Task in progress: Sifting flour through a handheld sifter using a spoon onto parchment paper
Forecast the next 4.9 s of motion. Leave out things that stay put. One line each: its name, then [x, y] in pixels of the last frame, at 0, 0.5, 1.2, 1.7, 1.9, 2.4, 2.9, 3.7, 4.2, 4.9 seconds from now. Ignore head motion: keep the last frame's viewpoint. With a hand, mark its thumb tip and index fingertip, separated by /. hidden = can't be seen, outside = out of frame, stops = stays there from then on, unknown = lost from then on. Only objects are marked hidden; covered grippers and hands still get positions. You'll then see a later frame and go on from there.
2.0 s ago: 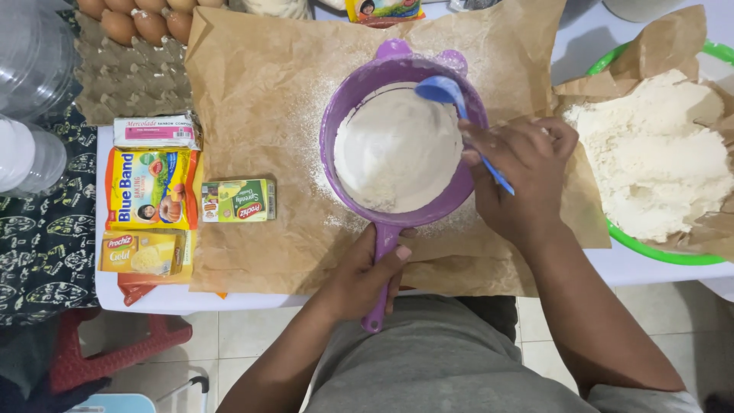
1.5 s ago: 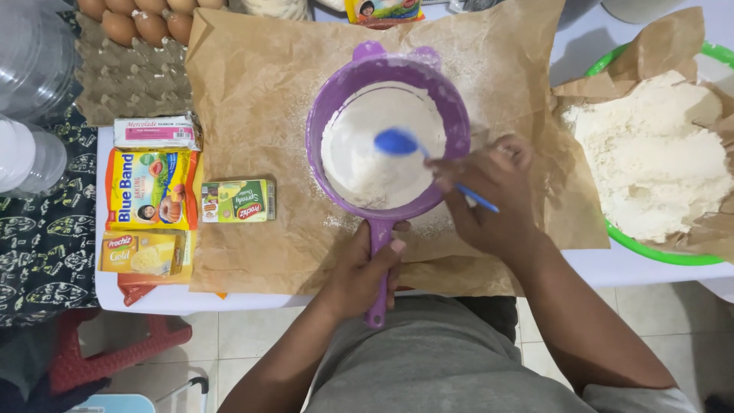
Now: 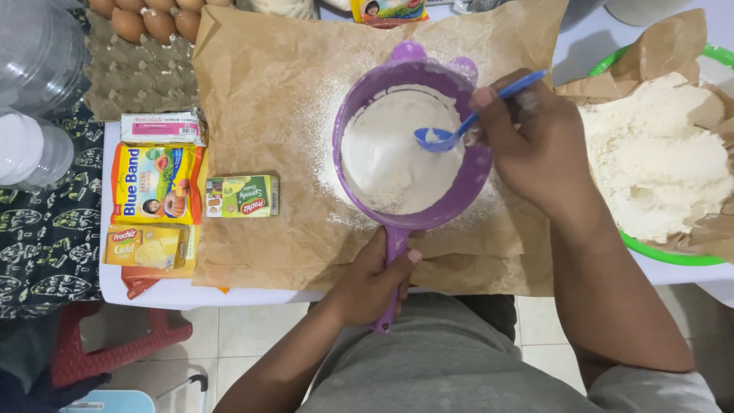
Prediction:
purple handheld sifter: [408, 151] [412, 154] [433, 180] [410, 154] [411, 148] [427, 163] [414, 159] [423, 158] [432, 167] [406, 157]
blue plastic spoon: [471, 118] [475, 110] [442, 125] [394, 211] [414, 207] [418, 165] [465, 177] [458, 168] [440, 133] [433, 214]
left hand: [417, 252]/[422, 238] [418, 257]/[424, 240] [436, 280]/[435, 251] [404, 259]/[407, 248] [400, 257]/[408, 241] [412, 265]/[415, 247] [401, 257]/[400, 254] [396, 268]/[402, 255] [412, 281]/[415, 259] [389, 269]/[396, 250]
right hand: [481, 91]/[482, 108] [486, 88]/[488, 107] [440, 123]/[443, 123] [409, 243]/[407, 237] [438, 235]/[415, 230] [435, 186]/[409, 159] [477, 188]/[459, 179] [475, 182]/[460, 169] [442, 118]/[432, 135] [446, 239]/[425, 226]

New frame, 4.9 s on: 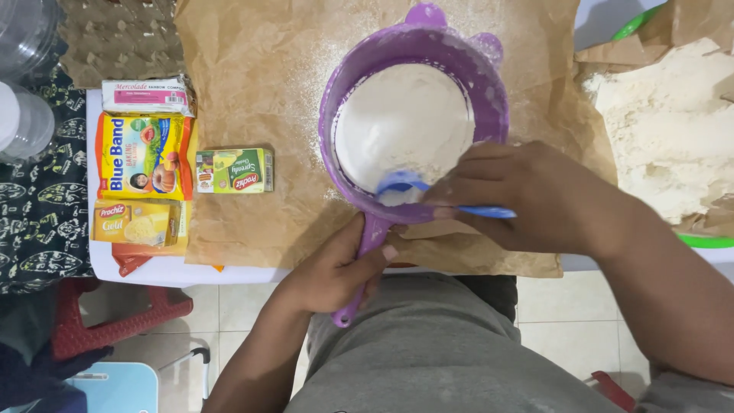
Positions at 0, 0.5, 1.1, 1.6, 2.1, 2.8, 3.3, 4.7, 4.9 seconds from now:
purple handheld sifter: [411, 132] [425, 141] [426, 146] [410, 141] [403, 134] [407, 126] [421, 136] [451, 117] [442, 110]
blue plastic spoon: [438, 194] [450, 140] [480, 142] [471, 147] [448, 166] [464, 119] [474, 89] hidden hidden
left hand: [390, 250]/[398, 231] [399, 250]/[405, 235] [398, 250]/[400, 243] [389, 246]/[394, 236] [383, 241]/[386, 234] [391, 240]/[390, 234] [400, 245]/[401, 237] [407, 258]/[420, 240] [400, 249]/[423, 226]
right hand: [451, 221]/[429, 206] [448, 158]/[431, 138] [481, 147]/[464, 146] [467, 159]/[456, 149] [448, 176]/[433, 168] [467, 132]/[455, 122] [484, 105]/[466, 86] [533, 143]/[509, 139] [531, 148]/[508, 143]

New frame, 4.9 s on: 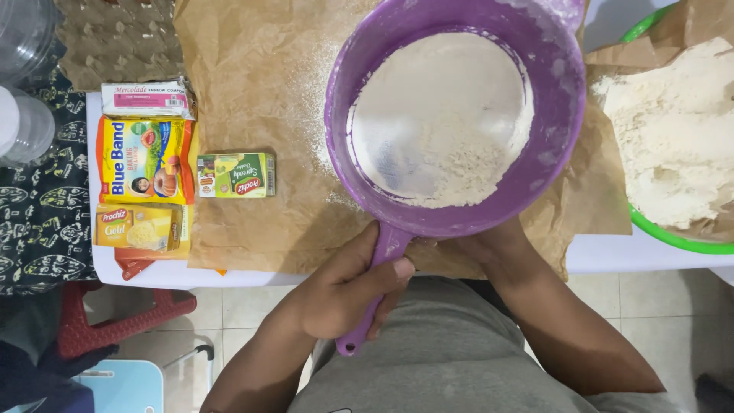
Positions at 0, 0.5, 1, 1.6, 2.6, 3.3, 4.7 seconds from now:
purple handheld sifter: [450, 122] [420, 131] [416, 144] [404, 138] [407, 133] [424, 148] [432, 156]
blue plastic spoon: hidden [598, 111] [433, 152] [439, 190] [467, 141] [426, 206] [503, 125]
left hand: [407, 265]/[429, 239] [396, 257]/[411, 232] [395, 263]/[408, 248] [388, 244]/[392, 240] [391, 247]/[395, 239] [403, 256]/[403, 245] [402, 250]/[418, 238]
right hand: [538, 153]/[515, 148] [639, 150]/[614, 122] [457, 191]/[437, 160] [448, 206]/[430, 196] [482, 161]/[455, 151] [452, 215]/[439, 197] [507, 140]/[490, 128]

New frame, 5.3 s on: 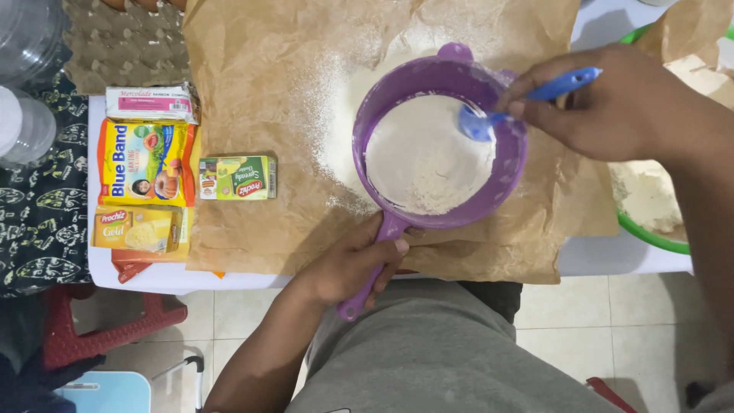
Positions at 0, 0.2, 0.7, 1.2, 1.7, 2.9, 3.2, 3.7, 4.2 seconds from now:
purple handheld sifter: [436, 151] [436, 151] [421, 134] [421, 131] [436, 141] [444, 149] [438, 141] [425, 141] [420, 135]
blue plastic spoon: [516, 106] [502, 89] [492, 92] [485, 182] [494, 163] [507, 135] [493, 148] [501, 143] [442, 194]
left hand: [403, 243]/[416, 234] [407, 242]/[420, 231] [394, 235]/[406, 227] [396, 232]/[404, 223] [407, 244]/[420, 231] [432, 252]/[441, 231] [425, 243]/[433, 217] [423, 239]/[428, 227] [417, 233]/[427, 221]
right hand: [514, 105]/[504, 107] [500, 88]/[494, 91] [497, 101]/[486, 93] [485, 198]/[478, 190] [477, 170]/[496, 170] [535, 114]/[514, 127] [496, 167]/[491, 175] [497, 153]/[504, 166] [453, 216]/[440, 208]

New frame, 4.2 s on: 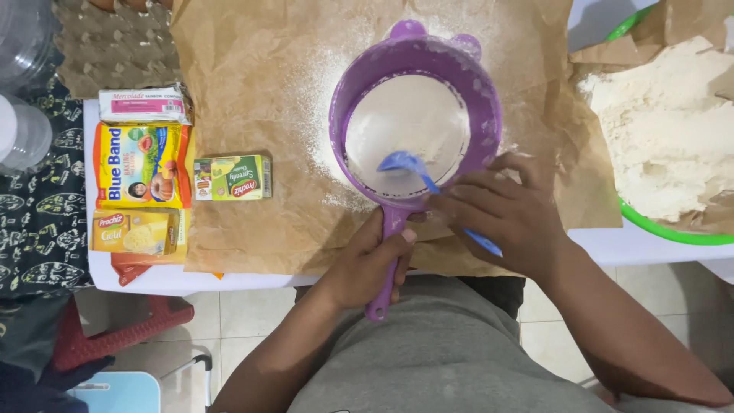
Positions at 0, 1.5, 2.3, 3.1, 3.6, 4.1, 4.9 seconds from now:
purple handheld sifter: [412, 131] [399, 134] [402, 145] [409, 144] [399, 139] [425, 162] [415, 141]
blue plastic spoon: [435, 190] [442, 185] [437, 199] [458, 130] [526, 128] [569, 96] [571, 98]
left hand: [411, 231]/[422, 218] [411, 248]/[408, 221] [417, 260]/[409, 244] [411, 259]/[407, 238] [401, 257]/[397, 234] [419, 277]/[423, 242] [403, 266]/[414, 233]
right hand: [446, 213]/[432, 205] [451, 193]/[432, 203] [432, 197]/[436, 204] [467, 148]/[453, 133] [552, 156]/[533, 136] [617, 138]/[590, 108] [621, 140]/[592, 111]

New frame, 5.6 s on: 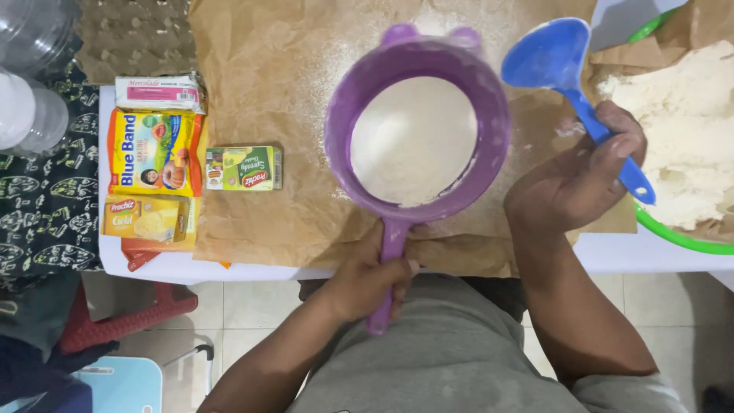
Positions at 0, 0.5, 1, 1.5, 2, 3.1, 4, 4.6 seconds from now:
purple handheld sifter: [416, 138] [435, 150] [428, 143] [411, 134] [435, 145] [419, 141] [424, 141] [370, 124]
blue plastic spoon: [578, 103] [567, 101] [571, 103] [604, 86] [580, 83] [558, 85] [540, 91] [580, 117]
left hand: [414, 266]/[420, 231] [424, 275]/[436, 243] [420, 270]/[423, 228] [415, 267]/[422, 230] [429, 283]/[437, 244] [425, 263]/[434, 234] [422, 265]/[433, 233] [391, 248]/[394, 215]
right hand: [626, 147]/[600, 118] [617, 141]/[590, 112] [622, 143]/[591, 115] [663, 129]/[630, 99] [638, 116]/[600, 87] [619, 117]/[581, 86] [599, 114]/[561, 91] [639, 142]/[604, 123]

